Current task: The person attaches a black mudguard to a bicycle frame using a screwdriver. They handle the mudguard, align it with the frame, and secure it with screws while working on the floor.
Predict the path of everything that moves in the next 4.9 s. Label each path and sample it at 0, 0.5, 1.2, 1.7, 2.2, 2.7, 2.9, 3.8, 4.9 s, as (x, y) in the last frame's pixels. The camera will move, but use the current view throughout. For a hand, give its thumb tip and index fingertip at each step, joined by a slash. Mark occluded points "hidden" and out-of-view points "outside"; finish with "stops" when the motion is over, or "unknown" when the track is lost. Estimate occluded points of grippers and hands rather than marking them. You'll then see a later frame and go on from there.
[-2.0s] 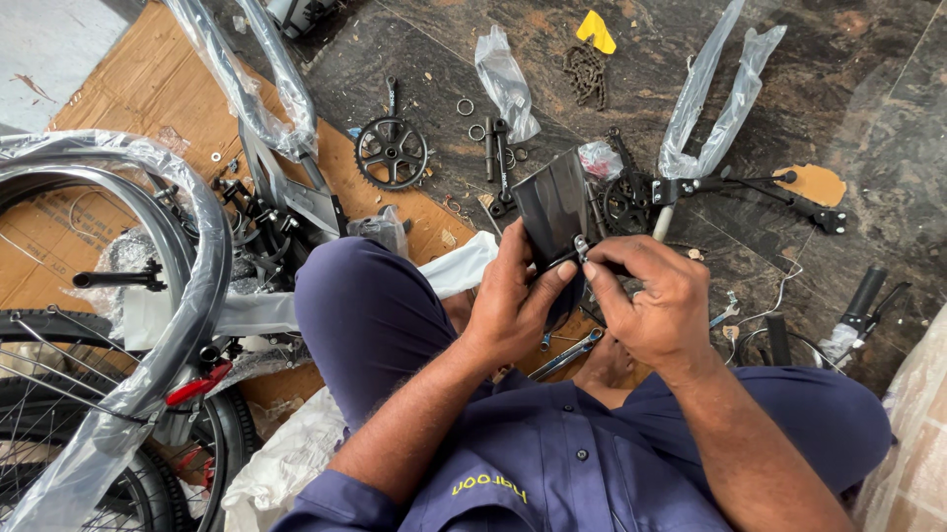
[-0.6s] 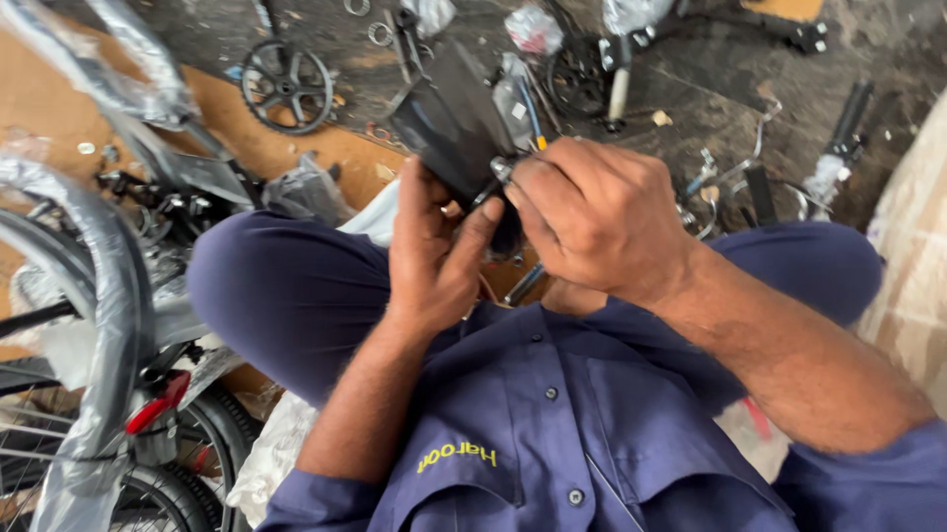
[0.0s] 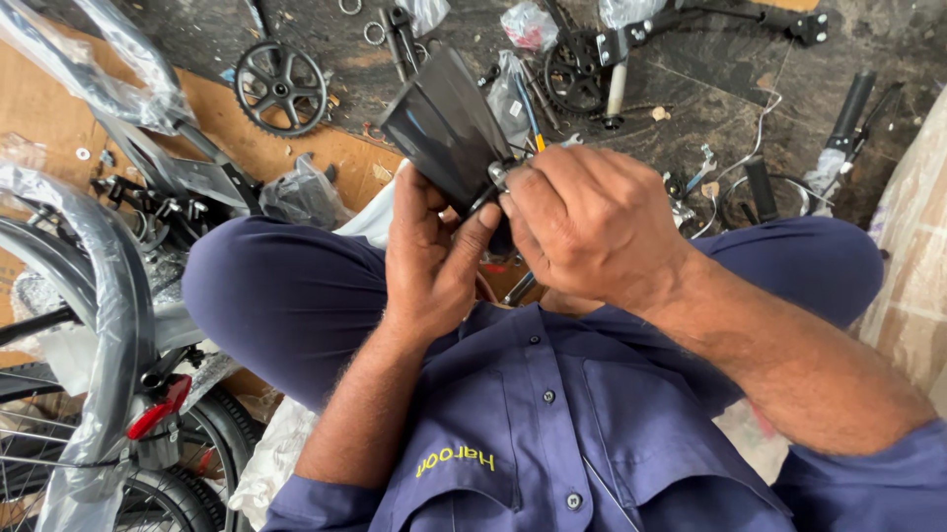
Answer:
black mudguard with wire stays: (453, 139) (461, 160) (464, 166) (452, 162) (410, 147) (377, 94) (380, 112) (394, 116) (396, 119)
long screwdriver with teal handle: hidden hidden hidden hidden hidden (474, 224) (474, 229) (642, 251) (634, 261)
left hand: (491, 212)/(458, 160) (497, 219)/(471, 174) (498, 224)/(465, 165) (490, 219)/(474, 178) (473, 200)/(447, 167) (451, 167)/(416, 118) (439, 167)/(413, 136) (449, 159)/(427, 138) (449, 160)/(428, 143)
right hand: (505, 197)/(523, 185) (508, 205)/(530, 205) (512, 216)/(527, 201) (513, 206)/(539, 210) (517, 192)/(520, 172) (488, 248)/(465, 232) (492, 240)/(490, 235) (732, 320)/(739, 273) (729, 316)/(745, 276)

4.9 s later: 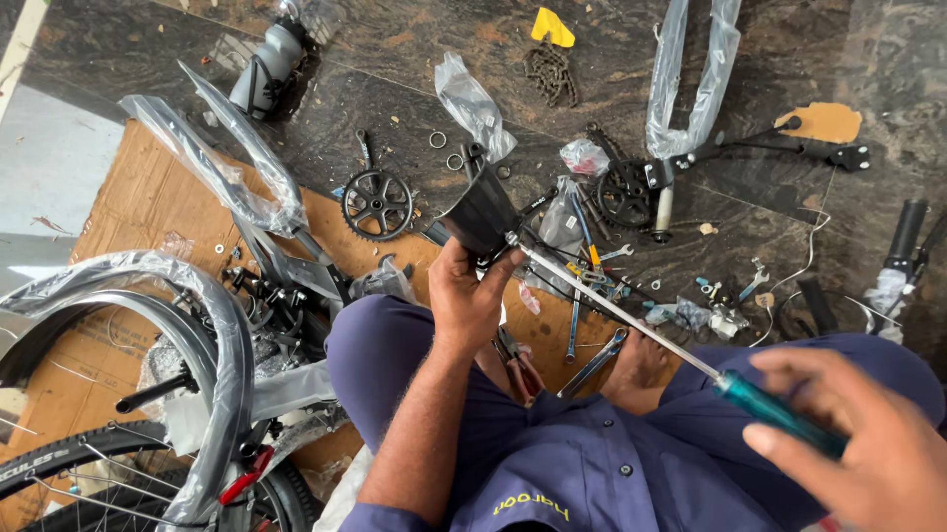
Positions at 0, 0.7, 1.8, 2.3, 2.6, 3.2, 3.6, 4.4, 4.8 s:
black mudguard with wire stays: (482, 219) (482, 220) (484, 220) (486, 221) (485, 224) (474, 233) (477, 234) (489, 242) (495, 245)
long screwdriver with teal handle: (681, 352) (671, 353) (674, 364) (681, 355) (668, 362) (678, 359) (673, 352) (677, 379) (680, 383)
left hand: (521, 253)/(505, 238) (517, 259)/(504, 241) (518, 258)/(505, 241) (520, 261)/(507, 244) (517, 261)/(505, 245) (516, 256)/(493, 237) (521, 256)/(497, 241) (530, 261)/(506, 242) (535, 266)/(511, 240)
right hand: (773, 412)/(786, 375) (774, 401)/(776, 367) (771, 409)/(757, 382) (773, 417)/(785, 388) (770, 422)/(764, 390) (751, 427)/(753, 399) (759, 425)/(742, 404) (765, 458)/(768, 431) (772, 466)/(762, 434)

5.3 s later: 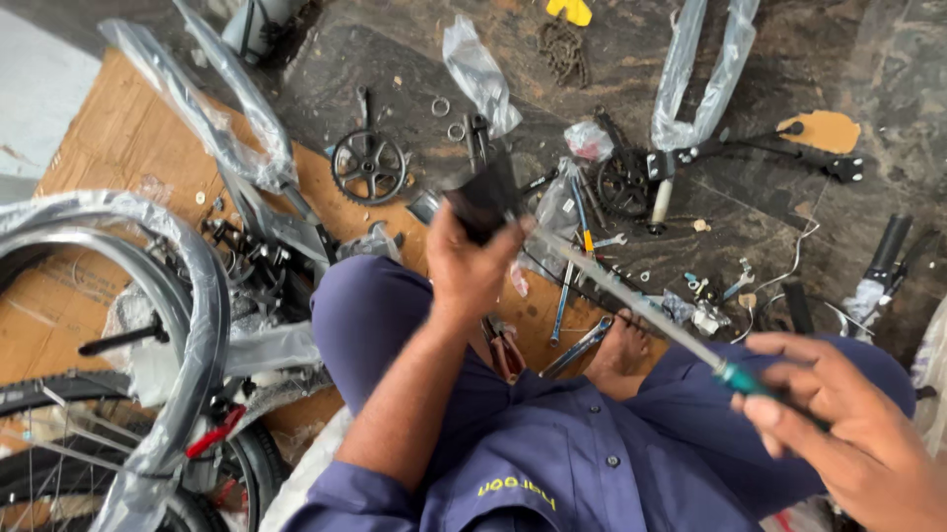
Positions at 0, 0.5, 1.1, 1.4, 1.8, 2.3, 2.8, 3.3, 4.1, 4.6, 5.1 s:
black mudguard with wire stays: (484, 201) (424, 167) (466, 145) (456, 142) (534, 191) (583, 180) (570, 240) (663, 309) (642, 308) (566, 227) (458, 211)
long screwdriver with teal handle: (681, 337) (541, 283) (512, 299) stops
left hand: (529, 220)/(499, 193) (469, 182)/(431, 144) (427, 127)/(395, 88) (418, 120)/(384, 87) (537, 173)/(517, 147) (573, 273)/(620, 186) (567, 311)/(611, 232) (636, 348)/(719, 244) (598, 352)/(727, 264) (605, 311)/(521, 222) (502, 235)/(469, 210)
right hand: (748, 397)/(739, 346) (557, 288)/(593, 240) (619, 271)/(628, 262) (575, 345)/(556, 336) (586, 298)/(676, 248) (608, 299)/(643, 214) (597, 304)/(646, 239) (613, 309)/(668, 278) (608, 328)/(668, 281) (535, 262)/(593, 204) (553, 298)/(556, 287)

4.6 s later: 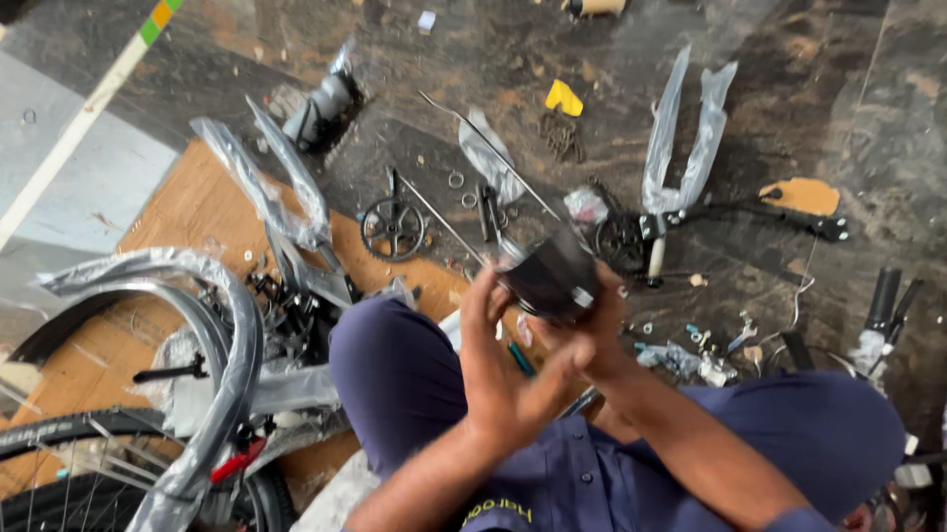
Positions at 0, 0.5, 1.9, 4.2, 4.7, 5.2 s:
black mudguard with wire stays: (550, 278) (461, 267) (445, 280) (456, 300) stops
long screwdriver with teal handle: (513, 349) (513, 349) (587, 359) (615, 380) (603, 376) (610, 390)
left hand: (582, 346)/(505, 269) (499, 288)/(471, 266) (476, 286)/(454, 282) (481, 304)/(461, 298) stops
right hand: (531, 313)/(578, 261) (561, 358)/(563, 348) (662, 427)/(659, 382) (695, 427)/(690, 398) (689, 443)/(671, 418) (684, 445)/(674, 419)

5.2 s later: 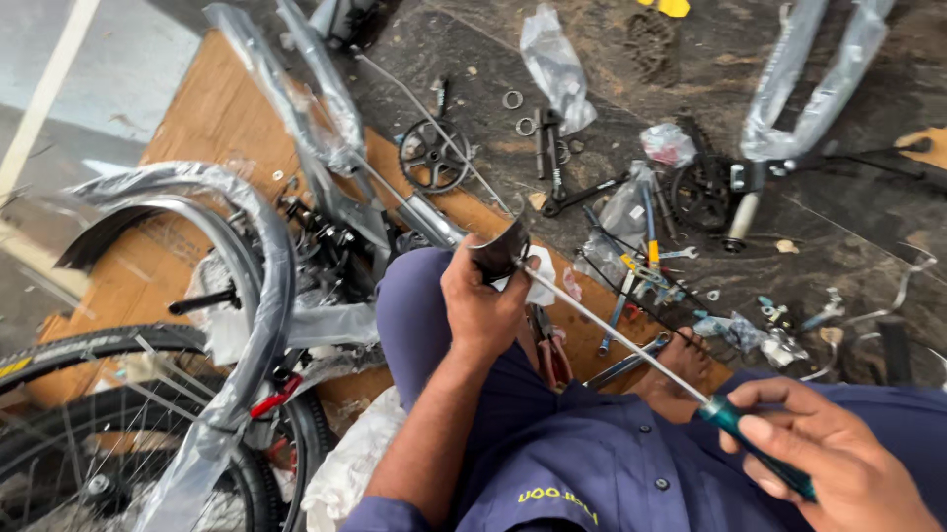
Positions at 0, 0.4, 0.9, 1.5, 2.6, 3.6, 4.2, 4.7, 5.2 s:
black mudguard with wire stays: (500, 251) (497, 252) (498, 252) (493, 237) (516, 225) (532, 232) (527, 220) (534, 220) (543, 235)
long screwdriver with teal handle: (669, 377) (666, 373) (681, 374) (711, 297) (715, 360) (716, 386) (679, 358) (684, 354) (698, 399)
left hand: (533, 257)/(508, 251) (533, 258)/(506, 257) (531, 258)/(506, 256) (510, 250)/(503, 233) (556, 252)/(537, 233) (571, 262)/(552, 241) (564, 248)/(545, 227) (569, 242)/(550, 217) (582, 261)/(567, 243)
right hand: (743, 435)/(733, 403) (754, 432)/(744, 398) (771, 463)/(766, 425) (690, 394)/(717, 327) (764, 434)/(778, 384) (788, 468)/(784, 424) (741, 434)/(739, 397) (756, 427)/(755, 391) (768, 458)/(759, 423)

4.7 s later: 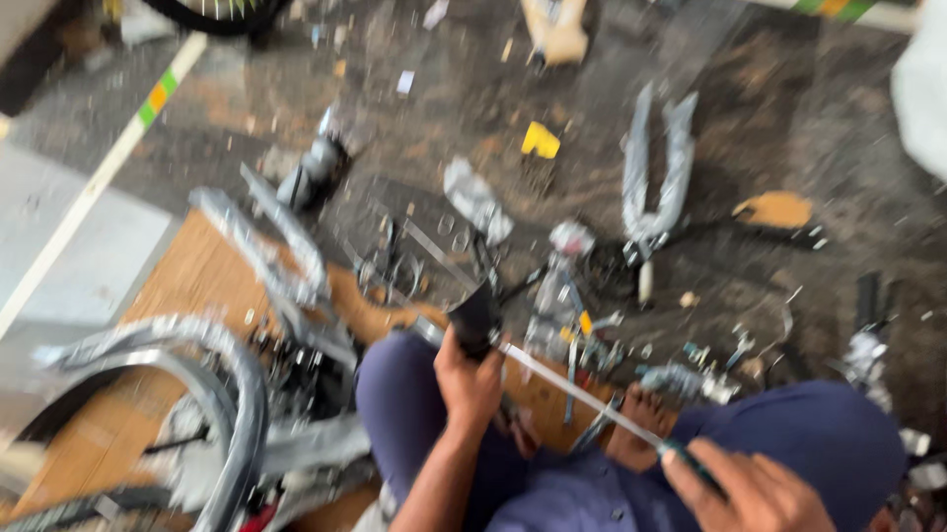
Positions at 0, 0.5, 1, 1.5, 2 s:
black mudguard with wire stays: (472, 321) (480, 331) (484, 329) (480, 327) (487, 335)
long screwdriver with teal handle: (621, 421) (641, 460) (636, 454) stops
left hand: (503, 335)/(485, 317) (514, 348)/(499, 334) stops
right hand: (697, 479)/(685, 443) (708, 502)/(695, 471) (709, 517)/(703, 480) (709, 515)/(709, 473) (702, 512)/(692, 479)

